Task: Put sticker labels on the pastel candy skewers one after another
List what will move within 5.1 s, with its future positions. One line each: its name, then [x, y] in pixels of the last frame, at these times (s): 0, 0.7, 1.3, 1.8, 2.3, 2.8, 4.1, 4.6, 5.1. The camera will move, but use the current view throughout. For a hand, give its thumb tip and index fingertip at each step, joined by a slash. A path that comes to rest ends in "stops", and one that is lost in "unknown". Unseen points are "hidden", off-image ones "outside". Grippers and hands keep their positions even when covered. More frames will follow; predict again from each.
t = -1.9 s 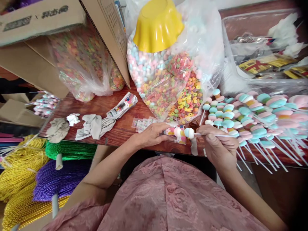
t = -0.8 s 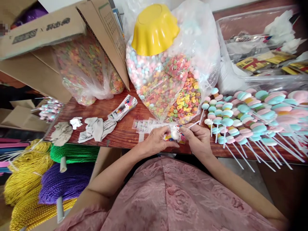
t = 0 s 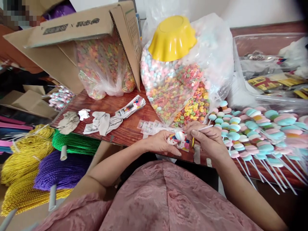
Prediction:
pastel candy skewer in clear printed sleeve: [178, 137] [175, 137] [177, 137] [176, 140] [174, 138] [174, 139] [171, 141] [166, 146] [170, 136]
left hand: [184, 158]/[178, 149] [183, 150]/[178, 142] [179, 142]/[169, 138] [181, 151]/[173, 145] [179, 149]/[174, 143] [180, 146]/[173, 142] [180, 159]/[173, 152] [175, 166]/[166, 156] [161, 140]/[164, 136]
right hand: [191, 134]/[189, 140] [183, 131]/[181, 136] [188, 137]/[184, 141] [186, 142]/[182, 147] [183, 132]/[183, 138] [186, 140]/[183, 144] [173, 133]/[177, 142] [187, 141]/[180, 142] [176, 141]/[182, 150]

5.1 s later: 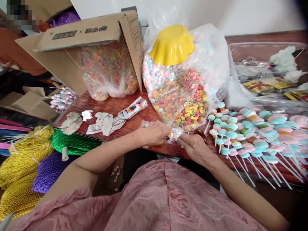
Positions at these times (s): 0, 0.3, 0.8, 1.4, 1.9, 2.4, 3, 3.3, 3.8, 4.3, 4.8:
pastel candy skewer in clear printed sleeve: [172, 135] [170, 136] [166, 110] [163, 120] [159, 123] [161, 123] [160, 123] [161, 126] [158, 124] [157, 125] [160, 128]
left hand: [164, 139]/[166, 135] [161, 144]/[165, 143] [164, 118]/[157, 99] [156, 99]/[159, 113] [156, 102]/[156, 114] [161, 106]/[160, 119] [161, 110]/[159, 115] [157, 108]/[160, 115] [156, 107]/[159, 116] [154, 110]/[158, 115] [162, 115]/[163, 122]
right hand: [178, 139]/[184, 148] [180, 142]/[174, 144] [181, 129]/[179, 137] [182, 133]/[178, 135] [171, 137]/[173, 146] [171, 137]/[170, 143] [174, 136]/[174, 143] [168, 136]/[169, 143] [164, 134]/[165, 141] [168, 135]/[167, 139] [166, 129]/[164, 133]

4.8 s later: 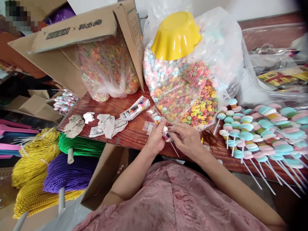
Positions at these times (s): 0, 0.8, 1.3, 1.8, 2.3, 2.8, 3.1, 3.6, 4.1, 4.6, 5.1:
pastel candy skewer in clear printed sleeve: [165, 131] [165, 132] [167, 134] [167, 135] [164, 133] [166, 135] [166, 135] [165, 132] [163, 132] [165, 124] [163, 126]
left hand: [166, 117]/[168, 124] [165, 115]/[167, 125] [170, 120]/[168, 126] [172, 122]/[173, 127] [160, 116]/[166, 126] [167, 119]/[168, 128] [163, 117]/[166, 128] [158, 116]/[164, 126] [157, 118]/[165, 128] [161, 119]/[171, 120] [157, 110]/[161, 120]
right hand: [171, 132]/[169, 136] [173, 138]/[172, 141] [176, 137]/[174, 140] [172, 136]/[172, 142] [174, 136]/[172, 139] [174, 138]/[173, 141] [178, 137]/[179, 142] [183, 152]/[182, 154] [174, 150]/[173, 153] [173, 137]/[172, 140] [176, 135]/[173, 138]

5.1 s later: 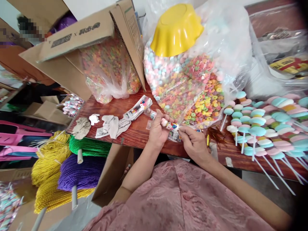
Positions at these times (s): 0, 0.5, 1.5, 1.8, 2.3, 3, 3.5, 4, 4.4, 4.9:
pastel candy skewer in clear printed sleeve: [166, 124] [168, 126] [164, 121] [172, 126] [171, 130] [167, 140] [167, 140] [167, 142] [171, 140] [171, 139]
left hand: [159, 108]/[164, 118] [154, 110]/[161, 121] [157, 114]/[166, 117] [169, 131]/[164, 117] [179, 132]/[180, 128] [172, 136]/[176, 137] [169, 133]/[171, 136] [168, 142]/[167, 139] [162, 132]/[165, 132] [171, 132]/[173, 132]
right hand: [180, 133]/[177, 136] [186, 132]/[182, 134] [176, 129]/[175, 132] [189, 124]/[187, 128] [179, 125]/[179, 127] [180, 126]/[171, 125] [175, 121]/[176, 123] [171, 127]/[176, 131] [173, 121]/[178, 129] [168, 120]/[173, 124]

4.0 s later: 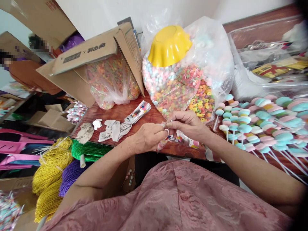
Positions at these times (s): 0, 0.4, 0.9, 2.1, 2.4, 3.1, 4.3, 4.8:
pastel candy skewer in clear printed sleeve: [164, 139] [167, 137] [167, 137] [169, 138] [170, 138] [167, 141] [168, 130] [166, 142]
left hand: [165, 140]/[165, 138] [160, 131]/[163, 132] [167, 131]/[170, 132] [174, 143]/[174, 133] [173, 145]/[174, 134] [167, 135]/[169, 140] [168, 127]/[175, 132] [184, 135]/[179, 139]
right hand: [165, 125]/[170, 128] [167, 120]/[173, 127] [164, 120]/[168, 124] [176, 137]/[174, 133] [174, 141]/[175, 142] [172, 132]/[170, 133] unknown

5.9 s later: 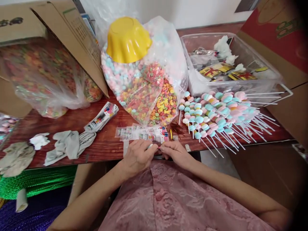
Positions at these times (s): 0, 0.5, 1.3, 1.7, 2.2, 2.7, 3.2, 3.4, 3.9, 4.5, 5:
pastel candy skewer in clear printed sleeve: [154, 148] [147, 144] [163, 148] [153, 151] [144, 140] [145, 141] [151, 137] [153, 138] [154, 134] [144, 163] [147, 147]
gold twist tie: hidden hidden [165, 143] [157, 149] [153, 143] [150, 137] [147, 131] [154, 137] [153, 130] hidden hidden
left hand: [154, 150]/[156, 149] [152, 135]/[152, 138] [163, 150]/[164, 157] [156, 152]/[158, 157] [146, 138]/[149, 140] [148, 140]/[148, 146] [149, 135]/[148, 144] [150, 135]/[152, 143] [152, 135]/[152, 142] [152, 165]/[151, 165] [150, 152]/[147, 152]
right hand: [162, 146]/[164, 157] [176, 125]/[174, 128] [163, 145]/[164, 144] [159, 149]/[160, 153] [158, 138]/[153, 137] [151, 141]/[145, 139] [152, 143]/[153, 140] [153, 136]/[155, 139] [151, 139]/[154, 138] [160, 160]/[148, 163] [155, 150]/[155, 153]

